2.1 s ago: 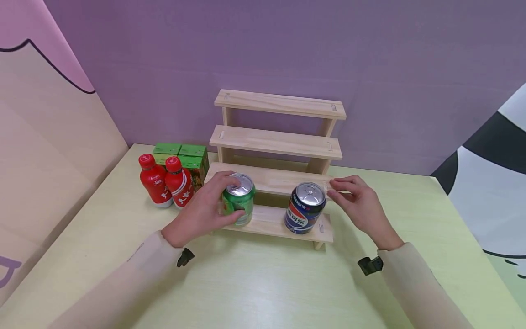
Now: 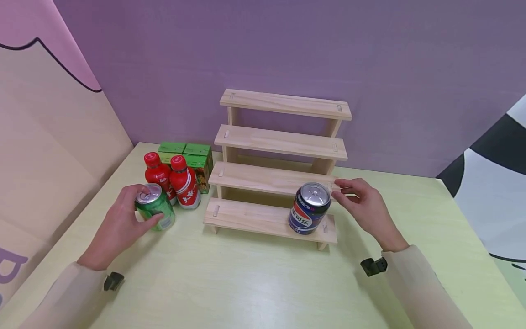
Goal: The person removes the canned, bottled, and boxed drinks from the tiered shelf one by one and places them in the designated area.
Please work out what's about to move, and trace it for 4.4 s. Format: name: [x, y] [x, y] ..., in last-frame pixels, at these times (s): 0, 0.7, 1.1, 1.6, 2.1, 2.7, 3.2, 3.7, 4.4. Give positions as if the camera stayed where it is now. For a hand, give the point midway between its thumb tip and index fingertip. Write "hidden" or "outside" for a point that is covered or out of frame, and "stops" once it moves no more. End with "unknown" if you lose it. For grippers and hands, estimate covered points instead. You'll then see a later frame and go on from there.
blue Pepsi can: [309, 208] [309, 208] [309, 208] [309, 208] [309, 208] [282, 211] [209, 210] [180, 226] [183, 219]
left hand: [168, 204] [191, 198] [254, 202] [320, 208] [324, 207] [295, 208] [223, 209] [193, 226] [196, 219]

